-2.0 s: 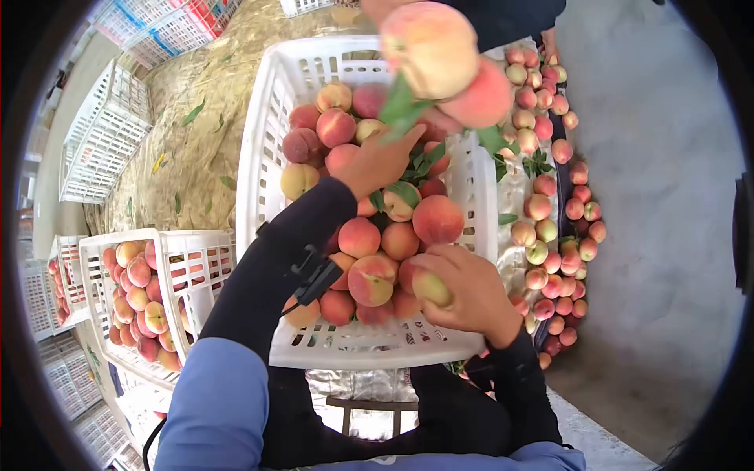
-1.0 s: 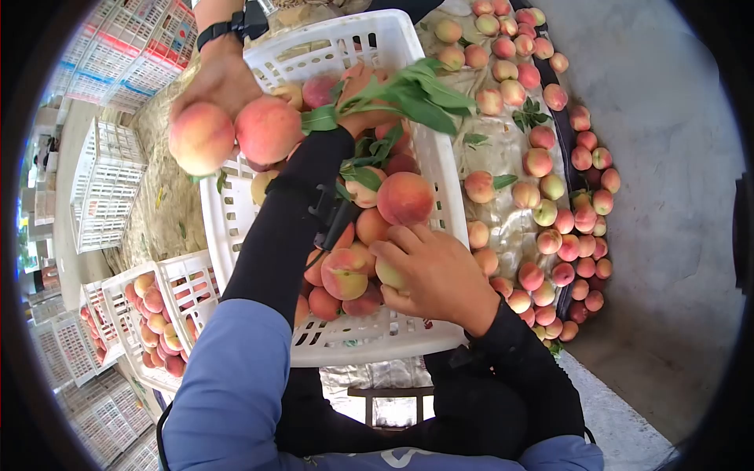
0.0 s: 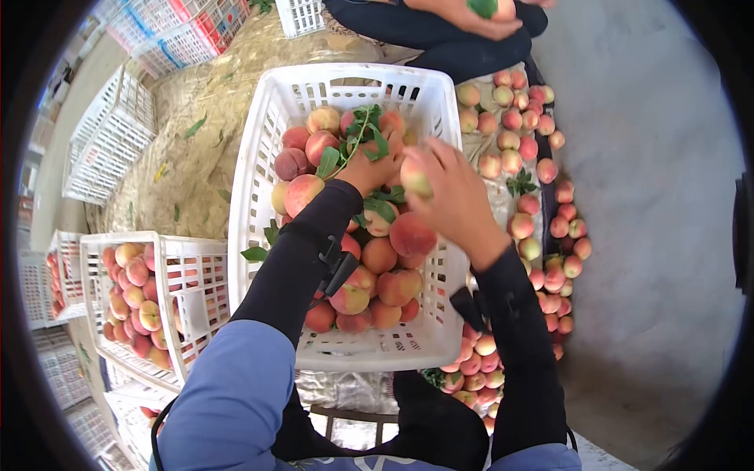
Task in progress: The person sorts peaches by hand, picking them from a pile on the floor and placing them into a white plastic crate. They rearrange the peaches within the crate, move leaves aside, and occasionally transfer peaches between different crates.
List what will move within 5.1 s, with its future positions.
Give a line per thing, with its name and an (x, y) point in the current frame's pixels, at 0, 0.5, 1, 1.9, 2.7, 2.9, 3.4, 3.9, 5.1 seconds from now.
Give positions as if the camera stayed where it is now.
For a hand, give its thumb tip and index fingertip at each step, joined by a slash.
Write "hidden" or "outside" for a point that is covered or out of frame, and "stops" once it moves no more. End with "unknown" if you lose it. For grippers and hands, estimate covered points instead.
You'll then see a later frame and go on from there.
small yellow-green peach: (416, 177) (409, 154) hidden hidden hidden hidden hidden hidden hidden
left hand: (398, 157)/(396, 143) (398, 158)/(395, 140) (394, 157)/(388, 145) (391, 150)/(388, 148) (403, 166)/(397, 148) (412, 170)/(405, 141) (269, 305)/(273, 260) (201, 427)/(186, 407) (289, 280)/(310, 253)
right hand: (415, 191)/(412, 154) (410, 161)/(414, 153) (414, 134)/(408, 115) (405, 139)/(412, 123) (413, 163)/(411, 141) (422, 219)/(413, 193) (416, 232)/(424, 231) (413, 344)/(418, 340) (342, 284)/(329, 238)

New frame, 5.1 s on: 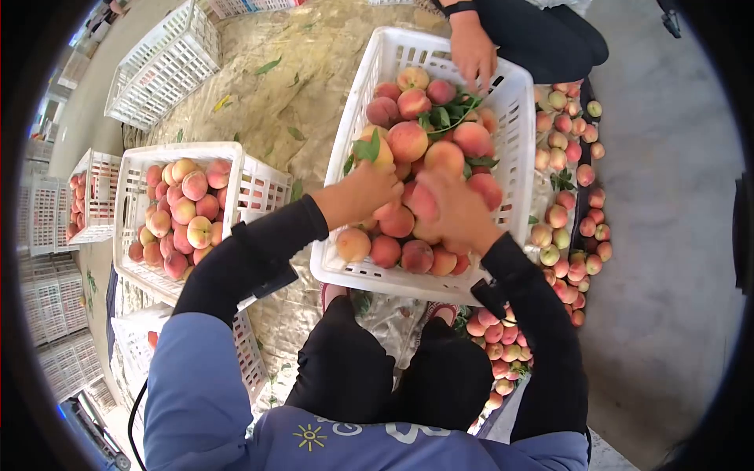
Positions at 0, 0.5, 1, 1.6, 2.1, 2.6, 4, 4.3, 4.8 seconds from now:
sprig of green leaves: (365, 150) (365, 150) (359, 180) (381, 228) (413, 226) (419, 325) (392, 324) stops
large yellow-orange peach: (375, 155) (366, 158) (360, 209) (354, 214) (366, 239) (354, 211) (364, 255) stops
large red-orange peach: hidden hidden hidden (354, 248) hidden hidden (398, 246) (404, 254) (394, 252)
oval orange-yellow peach: hidden (406, 105) (391, 83) stops
left hand: (370, 212)/(395, 190) (410, 97)/(402, 82) (340, 188)/(331, 149) (328, 209)/(324, 178) (387, 259)/(381, 220) (373, 220)/(364, 184) (353, 271)/(384, 243) (354, 269)/(381, 232) (373, 286)/(376, 233)
right hand: (426, 220)/(424, 177) (412, 165)/(424, 127) (364, 177)/(357, 147) (371, 226)/(363, 230) (408, 208)/(387, 214) (433, 339)/(435, 324) (389, 265)/(401, 222) (405, 275)/(410, 231) (390, 273)/(396, 225)

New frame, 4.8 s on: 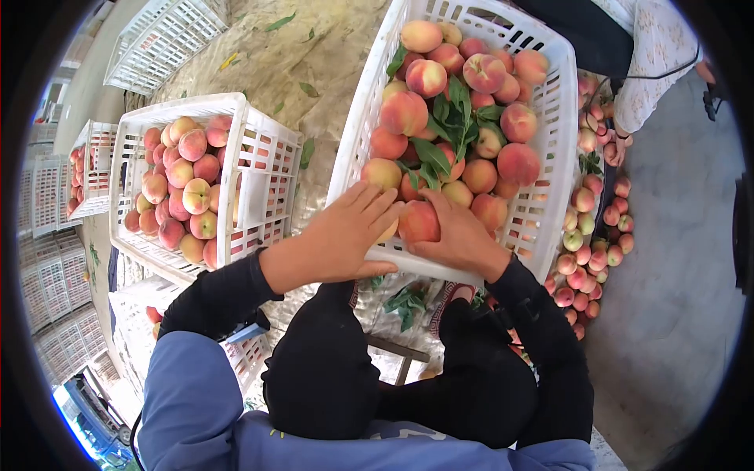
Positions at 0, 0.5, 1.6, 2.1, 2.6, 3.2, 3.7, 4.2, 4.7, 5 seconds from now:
large yellow-orange peach: (382, 224) (380, 220) (367, 214) stops
dark red peach: hidden hidden (477, 181) (465, 240) stops
orange-red peach: hidden hidden hidden hidden hidden (516, 217) (502, 248) stops
large coral-red peach: hidden hidden hidden hidden (680, 84) (680, 84) (680, 84) (455, 180) (371, 167) (377, 168)
left hand: (394, 262)/(401, 199) (371, 238)/(386, 202) (417, 269)/(438, 218) (420, 266)/(443, 217) (443, 277)/(473, 228) (441, 273)/(469, 226) (439, 274)/(466, 227) (443, 270)/(465, 225) (444, 275)/(462, 227) (444, 280)/(460, 222)
right hand: (413, 247)/(422, 192) (417, 242)/(428, 192) (480, 165)/(482, 157) (462, 259)/(471, 216) (473, 255)/(478, 213) (513, 235)/(524, 196) (502, 238)/(505, 232) (451, 198)/(458, 154) (377, 146)/(376, 143) (387, 141)/(398, 143)

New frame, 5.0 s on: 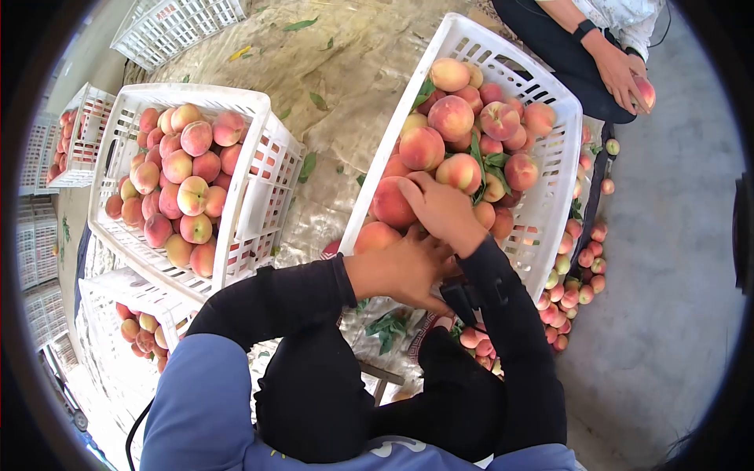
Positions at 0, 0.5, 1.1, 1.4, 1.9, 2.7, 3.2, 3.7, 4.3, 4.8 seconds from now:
large coral-red peach: (396, 201) (414, 193) (397, 191) stops
yellow and red peach: (458, 174) (456, 173) (441, 215) (438, 212) (446, 212) (446, 216) (443, 214) hidden hidden hidden
large pink-orange peach: (641, 93) (641, 93) (641, 93) (641, 93) (641, 93) (472, 176) (480, 238) (473, 234) hidden hidden
left hand: (447, 314)/(465, 261) (449, 308)/(469, 260) (410, 206)/(435, 182) (401, 218)/(426, 188) (433, 244)/(462, 181) (436, 257)/(459, 196) (434, 257)/(457, 197) (436, 257)/(455, 204) (439, 264)/(448, 226) (442, 262)/(460, 199)
right hand: (409, 176)/(413, 177) (448, 189)/(461, 148) (441, 220)/(444, 195) (454, 203)/(444, 208) (438, 215)/(449, 190) (459, 194)/(465, 154) (496, 232)/(479, 221) (481, 252)/(479, 218) (387, 214)/(349, 149) (431, 195)/(434, 147)

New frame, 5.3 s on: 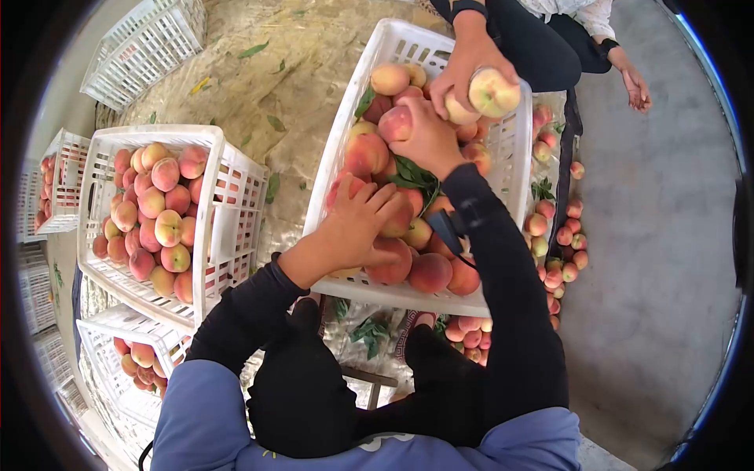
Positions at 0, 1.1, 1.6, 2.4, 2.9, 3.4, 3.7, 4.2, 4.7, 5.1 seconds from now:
large pink-orange peach: (395, 213) (429, 231) (427, 230) (428, 231) (429, 231) (431, 230) (432, 231) (430, 230) hidden hidden
pale yellow blushed peach: (462, 105) (438, 188) (432, 179) (461, 217) (458, 212) (458, 217) (461, 225) (462, 246) stops
left hand: (392, 258)/(402, 195) (419, 273)/(437, 221) (417, 272)/(436, 222) (418, 271)/(443, 222) (420, 273)/(442, 223) (420, 273)/(444, 223) (421, 273)/(446, 222) (423, 272)/(446, 222) (441, 279)/(478, 231) (440, 279)/(474, 231)
right hand: (398, 142)/(404, 103) (444, 191)/(450, 169) (441, 191)/(448, 164) (462, 233)/(465, 192) (457, 196)/(466, 199) (456, 208)/(468, 205) (460, 205)/(463, 208) (470, 222)/(463, 221) (476, 208)/(460, 203) (470, 176)/(473, 144)

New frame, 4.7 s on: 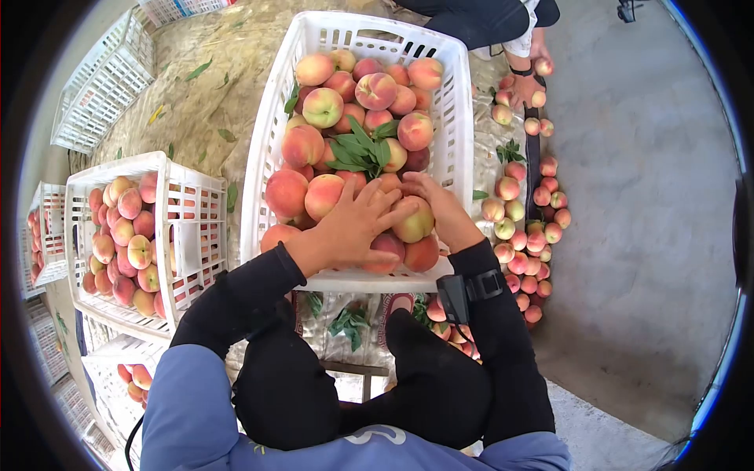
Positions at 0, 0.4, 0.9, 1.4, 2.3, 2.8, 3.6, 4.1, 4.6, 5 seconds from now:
red peach with pale patch: (415, 131) (411, 131) (415, 131) (412, 182) hidden hidden hidden hidden hidden hidden
mottled pink and cream peach: (376, 91) (376, 91) (376, 91) (376, 91) (381, 162) (396, 171) (398, 170) (399, 167) (390, 163) (383, 165)
left hand: (390, 258)/(417, 201) (389, 258)/(414, 202) (390, 259)/(411, 203) (391, 258)/(410, 203) (391, 258)/(407, 201) (401, 209)/(402, 163) (395, 189)/(404, 157) (393, 185)/(403, 153) (377, 189)/(395, 154) (313, 168)/(313, 129)
right hand: (419, 178)/(403, 176) (410, 146)/(406, 113) (414, 154)/(406, 132) (410, 184)/(408, 165) (373, 168)/(375, 139) (404, 151)/(406, 154) (417, 166)/(418, 161) (412, 174)/(414, 155) (376, 179)/(395, 144) (373, 181)/(396, 144)

